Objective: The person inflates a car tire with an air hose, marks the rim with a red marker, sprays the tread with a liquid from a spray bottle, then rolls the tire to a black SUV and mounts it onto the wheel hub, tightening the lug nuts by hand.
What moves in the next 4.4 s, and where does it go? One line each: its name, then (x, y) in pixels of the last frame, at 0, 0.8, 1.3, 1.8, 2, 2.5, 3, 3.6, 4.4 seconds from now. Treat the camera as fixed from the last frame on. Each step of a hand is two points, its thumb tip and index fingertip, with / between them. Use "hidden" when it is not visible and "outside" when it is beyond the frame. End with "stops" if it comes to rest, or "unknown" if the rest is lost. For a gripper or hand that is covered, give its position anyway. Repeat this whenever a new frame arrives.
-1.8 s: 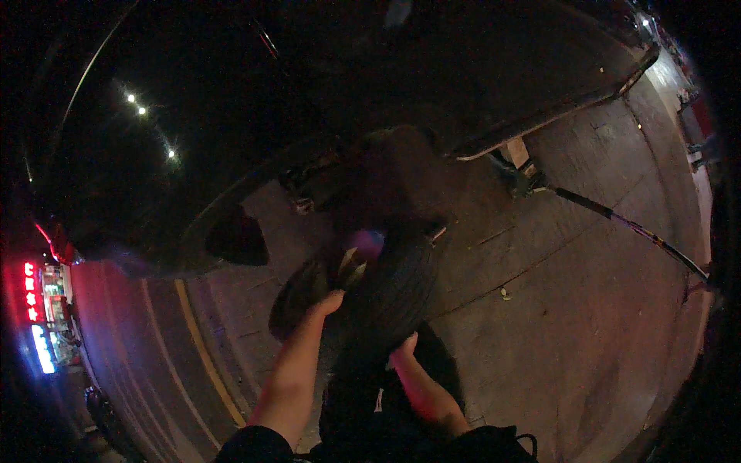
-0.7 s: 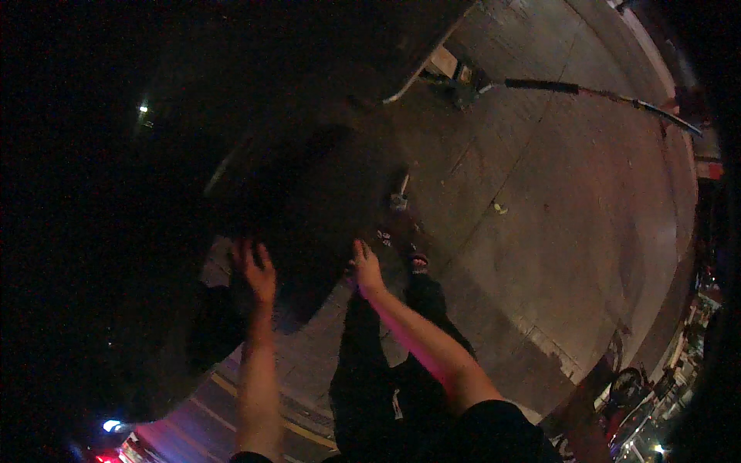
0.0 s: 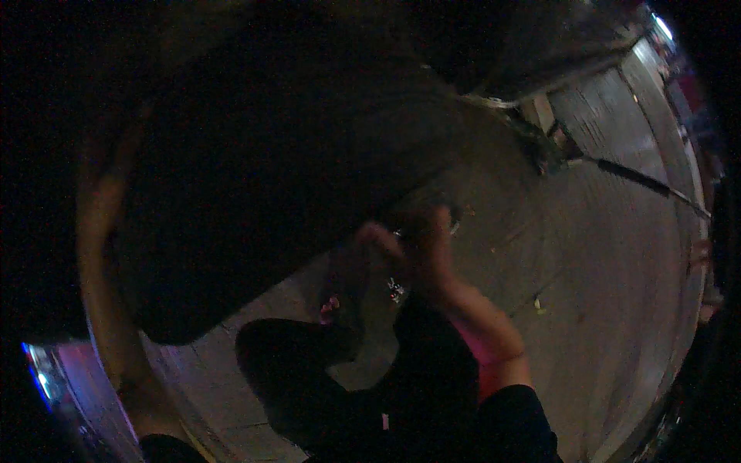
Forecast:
car wheel with black tire and silver alloy rim: (284, 174) (324, 213) (286, 170) (277, 169) (271, 179) (266, 185) (268, 177) (268, 165) (270, 161)
left hand: (144, 142)/(140, 118) (143, 198)/(127, 169) (258, 222)/(239, 208) (244, 233)/(232, 221) (236, 209)/(227, 194) (205, 192)/(207, 175) (184, 206)/(198, 187) (180, 234)/(192, 205) (158, 252)/(134, 251)
right hand: (367, 228)/(373, 213) (319, 173)/(335, 171) (389, 194)/(379, 196) (386, 219)/(378, 216) (380, 208)/(372, 204) (381, 198)/(373, 193) (395, 189)/(388, 184) (394, 175)/(404, 181) (387, 162)/(399, 162)

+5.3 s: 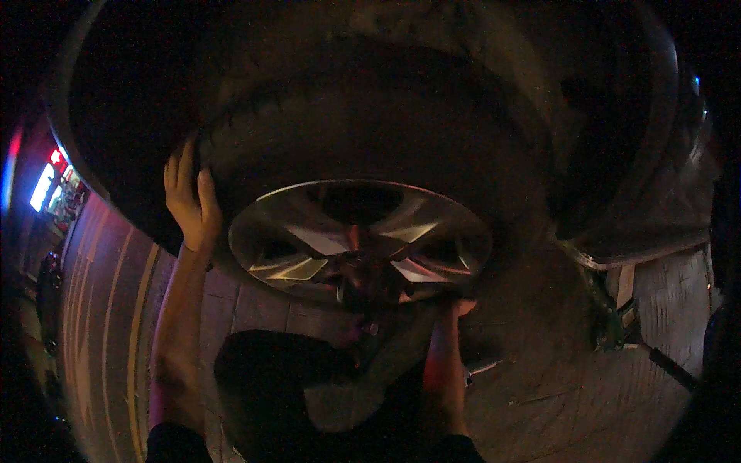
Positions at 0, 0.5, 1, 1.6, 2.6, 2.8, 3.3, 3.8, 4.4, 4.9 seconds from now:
car wheel with black tire and silver alloy rim: (361, 214) (366, 208) (364, 215) (365, 213) (401, 229) (408, 228) (403, 226) (399, 228) (404, 228) (375, 264)
left hand: (207, 165)/(192, 133) (215, 158)/(201, 123) (236, 181)/(204, 130) (230, 169)/(198, 126) (376, 310)/(363, 292) (375, 312)/(362, 295) (377, 314)/(363, 297) (378, 313)/(363, 296) (381, 316)/(365, 298) (300, 228)/(270, 187)
right hand: (466, 281)/(472, 285) (466, 278)/(471, 280) (461, 277)/(467, 279) (463, 277)/(469, 278) (498, 269)/(510, 259) (499, 270)/(510, 260) (500, 265)/(509, 256) (503, 256)/(512, 247) (509, 260)/(517, 252) (455, 393)/(462, 388)

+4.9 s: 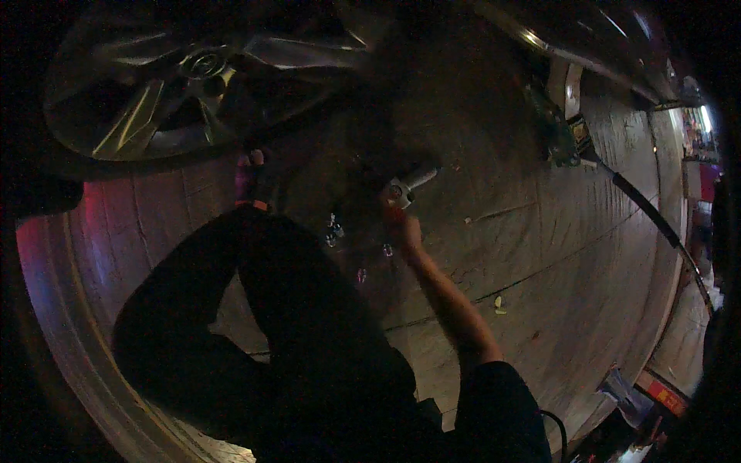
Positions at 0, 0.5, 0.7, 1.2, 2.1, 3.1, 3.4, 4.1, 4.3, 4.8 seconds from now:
car wheel with black tire and silver alloy rim: (208, 67) (198, 47) (189, 22) (115, 43) stops
dark lug nut socket: (368, 177) (350, 178) (332, 171) (262, 145) hidden hidden hidden (200, 91) (232, 71) (197, 84)
right hand: (386, 217)/(392, 209) (346, 186)/(356, 176) (331, 159)/(343, 152) (268, 122)/(263, 122) unknown

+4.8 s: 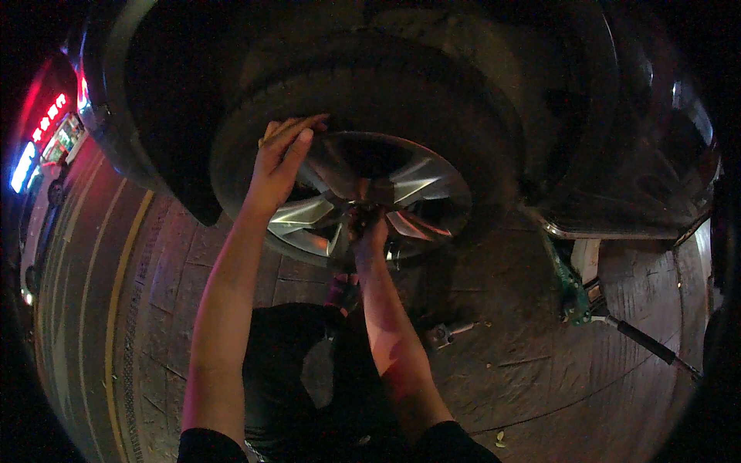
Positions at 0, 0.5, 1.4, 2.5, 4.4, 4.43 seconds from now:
left hand: (310, 133)/(320, 117) (307, 137)/(314, 122) (312, 141)/(318, 123) (321, 139)/(327, 123) (321, 135)/(303, 92) (312, 136)/(291, 91)
right hand: (377, 200)/(365, 203) (377, 212)/(370, 213) (374, 207)/(365, 208) (386, 201)/(369, 195) (390, 199)/(382, 188) (384, 201)/(376, 190)

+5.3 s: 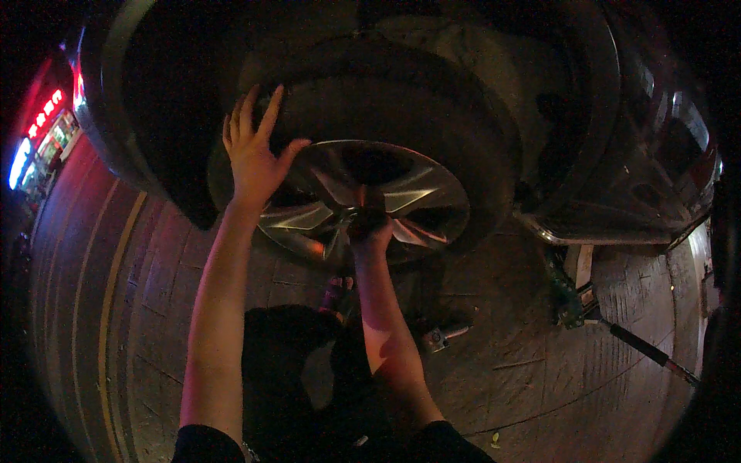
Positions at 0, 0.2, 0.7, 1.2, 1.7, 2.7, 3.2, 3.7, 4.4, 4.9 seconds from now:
car wheel with black tire and silver alloy rim: (359, 185) (359, 185) (359, 185) (359, 185) (359, 185) (359, 185) (359, 185) (359, 185) (346, 197) (362, 193)
dark lug nut socket: (367, 220) (363, 223) (370, 217) (367, 229) (423, 334) (407, 323) (387, 302) (398, 283) (443, 253) (462, 252)
chrome lug nut: hidden hidden hidden hidden (373, 358) (375, 317) (377, 291) (398, 286) hidden hidden
left hand: (305, 139)/(279, 90) (307, 139)/(281, 89) (307, 137)/(283, 89) (273, 136)/(257, 100) (369, 351)/(366, 328) (379, 321)/(387, 313) (374, 294)/(374, 281) (362, 241)/(366, 225) (328, 60)/(321, 37) (345, 64)/(337, 53)
right hand: (369, 201)/(366, 188) (374, 203)/(369, 189) (373, 197)/(371, 194) (369, 227)/(353, 229) (426, 331)/(426, 326) (404, 314)/(406, 308) (384, 306)/(383, 295) (415, 282)/(405, 277) (467, 237)/(455, 241) (476, 231)/(465, 237)

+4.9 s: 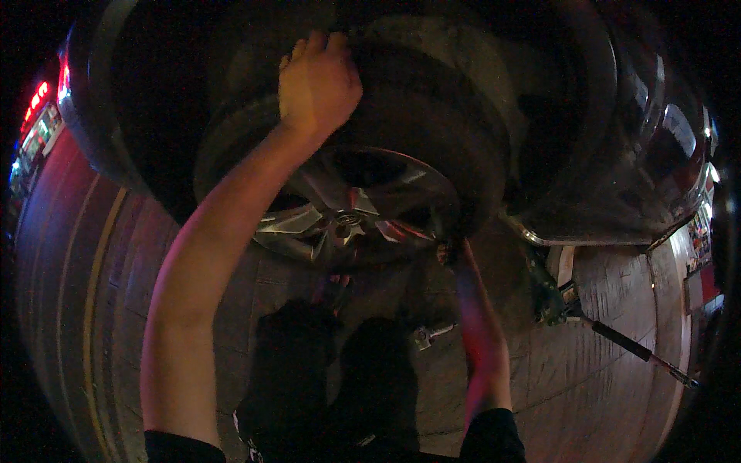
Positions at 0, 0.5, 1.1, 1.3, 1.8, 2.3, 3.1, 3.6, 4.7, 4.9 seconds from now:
car wheel with black tire and silver alloy rim: (350, 191) (346, 190) (350, 201) (356, 200) (356, 200) (356, 200) (356, 200) (356, 200) (359, 169) (357, 173)
dark lug nut socket: (446, 250) (444, 250) (370, 251) (343, 250) (346, 231) (335, 231) (332, 233) (322, 237) hidden hidden
left hand: (344, 61)/(338, 49) (333, 60)/(328, 45) (338, 59)/(332, 36) (330, 60)/(330, 39) (341, 60)/(334, 26) (341, 54)/(335, 35) (339, 57)/(329, 30) (326, 57)/(317, 39) (285, 53)/(281, 45) (281, 56)/(277, 47)
right hand: (460, 230)/(449, 235) (457, 229)/(447, 231) (388, 255)/(382, 252) (353, 252)/(346, 249) (333, 232)/(335, 234) (327, 227)/(336, 226) (345, 225)/(335, 223) (328, 228)/(317, 224) (464, 229)/(465, 228) (470, 232)/(471, 231)

